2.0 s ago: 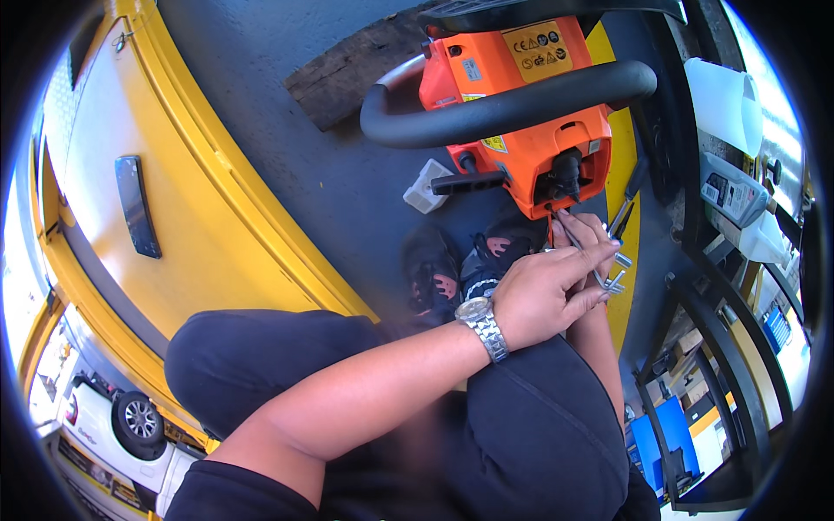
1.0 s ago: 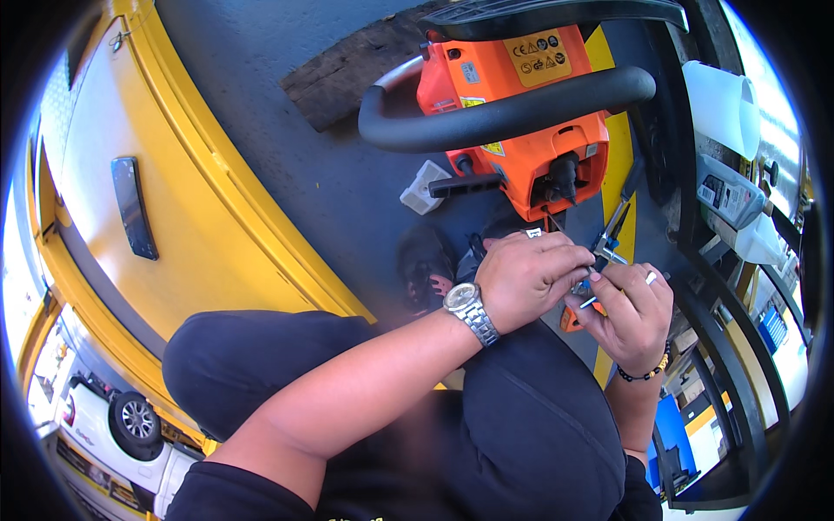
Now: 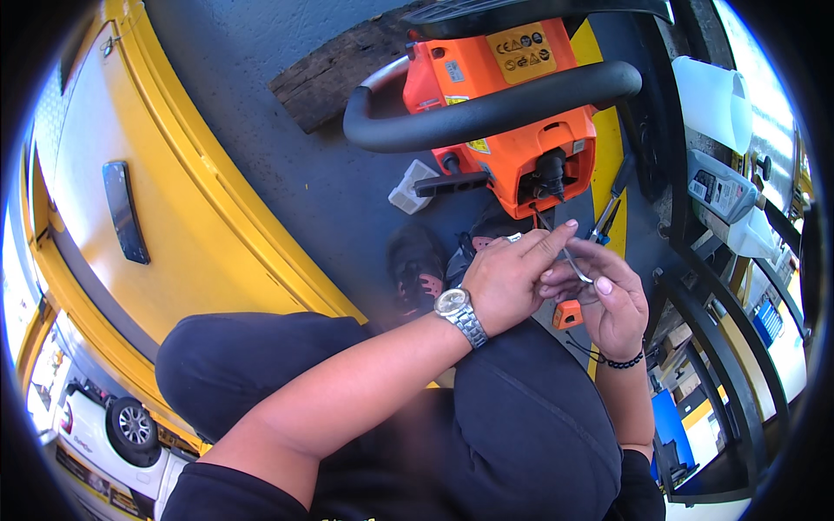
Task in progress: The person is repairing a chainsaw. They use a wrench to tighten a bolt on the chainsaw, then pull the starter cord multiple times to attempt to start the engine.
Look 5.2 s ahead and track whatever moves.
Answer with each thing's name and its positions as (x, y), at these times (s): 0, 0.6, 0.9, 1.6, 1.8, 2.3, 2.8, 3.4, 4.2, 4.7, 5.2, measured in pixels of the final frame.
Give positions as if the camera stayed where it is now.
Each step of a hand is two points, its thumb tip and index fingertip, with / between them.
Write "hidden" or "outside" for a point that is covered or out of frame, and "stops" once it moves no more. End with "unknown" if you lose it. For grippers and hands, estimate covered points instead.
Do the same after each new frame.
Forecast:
silver L-shaped hex key: (567, 254) (565, 256) (566, 266) (565, 255) (571, 250) (561, 263) (571, 244) (570, 251) (607, 258) (597, 255) (604, 243)
left hand: (549, 278)/(573, 223) (550, 277)/(575, 219) (544, 281)/(568, 225) (548, 281)/(566, 214) (550, 284)/(573, 223) (541, 288)/(563, 240) (548, 274)/(562, 214) (551, 278)/(561, 217) (592, 274)/(614, 245) (580, 271)/(601, 243) (586, 257)/(605, 228)
right hand: (605, 274)/(569, 240) (590, 277)/(559, 253) (607, 294)/(556, 248) (575, 285)/(558, 259) (585, 275)/(577, 261) (589, 308)/(549, 272) (564, 274)/(583, 259) (595, 256)/(588, 215) (621, 287)/(625, 258) (629, 284)/(626, 266) (641, 267)/(636, 258)

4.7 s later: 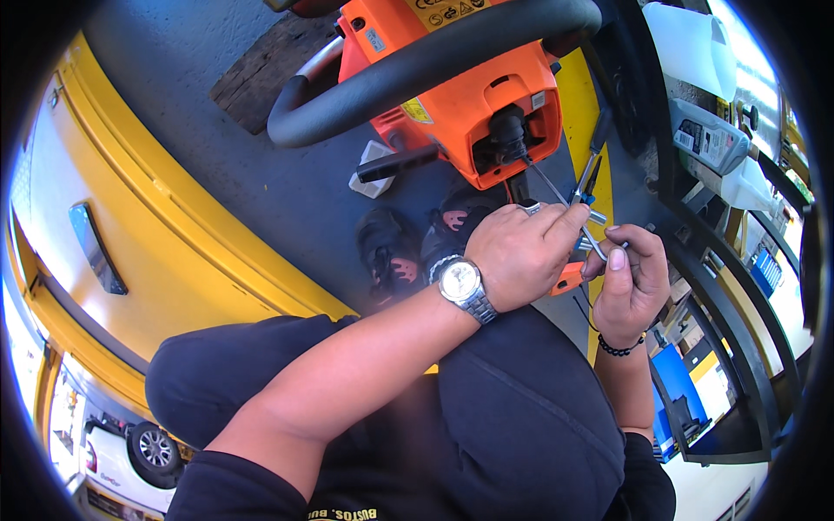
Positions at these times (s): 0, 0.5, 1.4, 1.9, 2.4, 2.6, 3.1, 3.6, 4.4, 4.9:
silver L-shaped hex key: (577, 221) (583, 207) (577, 206) (578, 201) (570, 207) (573, 203) (574, 207) (570, 204) (559, 207) (558, 205)
left hand: (561, 239)/(581, 207) (566, 224)/(583, 190) (556, 215)/(575, 173) (558, 219)/(566, 167) (549, 230)/(564, 165) (545, 227)/(556, 162) (552, 227)/(561, 158) (552, 232)/(561, 166) (552, 237)/(552, 161) (548, 237)/(548, 159)
right hand: (616, 251)/(611, 232) (628, 232)/(621, 221) (618, 224)/(586, 194) (621, 217)/(585, 189) (610, 223)/(572, 222) (606, 225)/(563, 215) (606, 229)/(562, 214) (609, 245)/(568, 208) (599, 239)/(555, 214) (589, 264)/(554, 216)

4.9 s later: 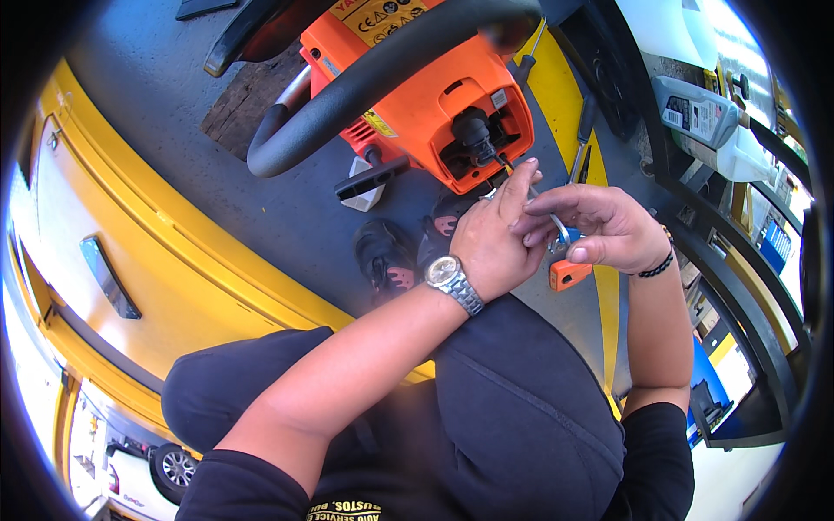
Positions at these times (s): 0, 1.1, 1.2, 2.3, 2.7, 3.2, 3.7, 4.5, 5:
silver L-shaped hex key: (540, 201) (556, 214) (556, 213) (538, 206) (548, 198) (549, 192) (545, 198) (555, 204) (557, 205)
left hand: (538, 233)/(527, 155) (544, 238)/(545, 164) (544, 236)/(546, 163) (547, 237)/(528, 152) (551, 238)/(537, 151) (547, 241)/(537, 153) (545, 239)/(537, 162) (544, 237)/(550, 168) (541, 236)/(545, 165)
right hand: (571, 256)/(532, 212) (576, 215)/(541, 220) (583, 217)/(538, 217) (568, 268)/(539, 206) (547, 265)/(552, 225) (567, 246)/(554, 214) (583, 255)/(536, 210) (582, 263)/(553, 216) (592, 218)/(533, 198)

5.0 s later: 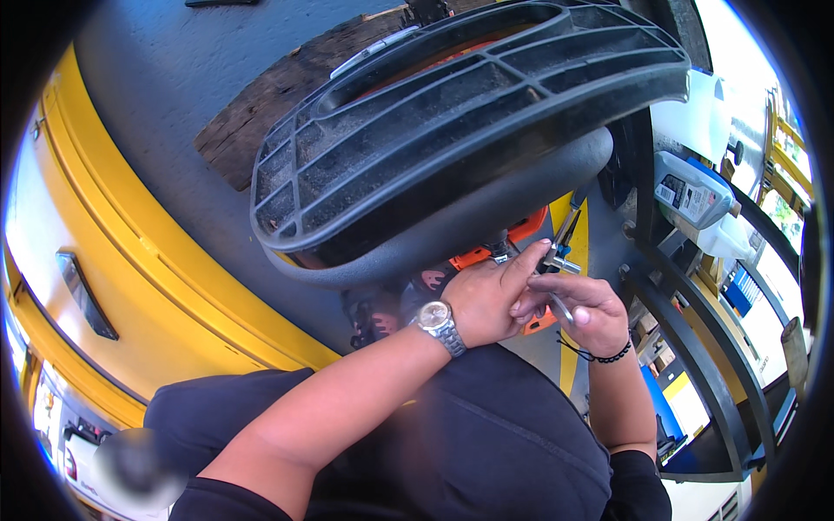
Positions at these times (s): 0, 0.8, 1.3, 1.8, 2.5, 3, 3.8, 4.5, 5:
silver L-shaped hex key: (546, 288) (552, 273) (550, 272) (537, 273) (496, 323) (473, 310) (470, 307) (524, 368) (412, 186)
left hand: (523, 303)/(540, 243) (533, 299)/(551, 246) (541, 275)/(547, 248) (530, 268)/(538, 246) (485, 328)/(512, 316) (468, 312)/(488, 300) (459, 295)/(483, 276) (251, 152)/(264, 118) (313, 121)/(334, 89)
right hand: (579, 319)/(528, 285) (593, 282)/(559, 268) (592, 297)/(587, 261) (544, 293)/(562, 313) (493, 361)/(516, 351) (475, 341)/(496, 336) (477, 324)/(503, 346) (541, 406)/(596, 365) (400, 193)/(424, 167)

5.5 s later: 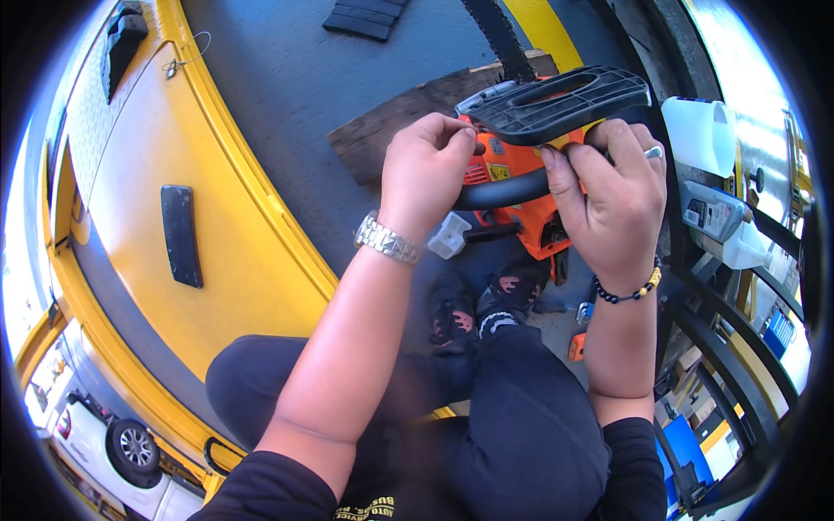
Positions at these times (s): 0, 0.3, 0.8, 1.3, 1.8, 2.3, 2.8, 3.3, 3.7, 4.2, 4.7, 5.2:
silver L-shaped hex key: (542, 148) (517, 171) (540, 173) (542, 174) (544, 169) (544, 167) (544, 166) (539, 181) (562, 182) (565, 185) (565, 180) (547, 164)
left hand: (476, 137)/(473, 128) (527, 173)/(528, 146) (518, 160)/(526, 140) (543, 196)/(533, 159) (530, 191)/(534, 153) (543, 195)/(535, 158) (531, 190)/(533, 154) (543, 199)/(540, 157) (556, 207)/(541, 174) (560, 204)/(541, 180) (561, 203)/(539, 178) (550, 198)/(536, 168)
right hand: (546, 157)/(564, 162) (546, 147)/(563, 173) (541, 196)/(558, 173) (571, 153)/(568, 188) (540, 209)/(554, 202) (545, 196)/(545, 146) (539, 198)/(555, 198) (543, 186)/(560, 175) outside outside (570, 97)/(604, 95) (554, 172)/(569, 177)

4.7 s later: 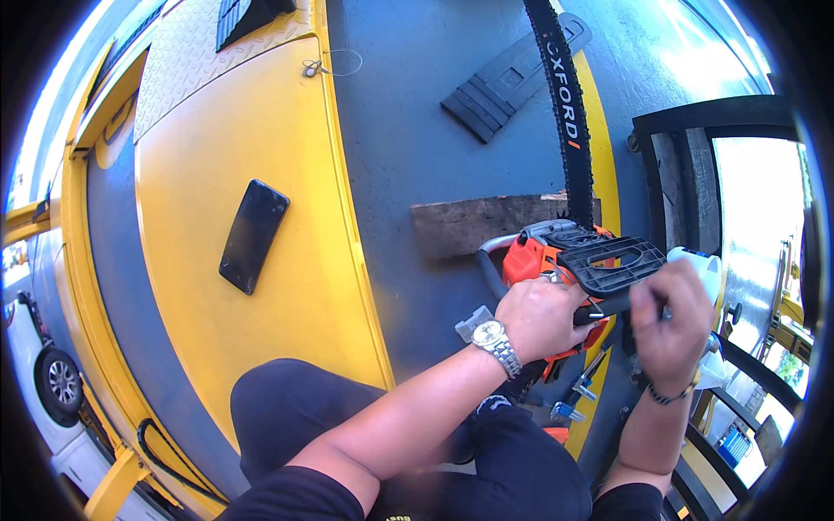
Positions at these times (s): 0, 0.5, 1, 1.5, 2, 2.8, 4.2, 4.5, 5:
right hand: (630, 274)/(646, 274) (591, 305)/(598, 309) (593, 308)/(604, 320) (585, 313)/(597, 301) (599, 310)/(607, 316) (585, 327)/(601, 302) (604, 304)/(609, 302) (609, 305)/(618, 304) (592, 326)/(604, 308)

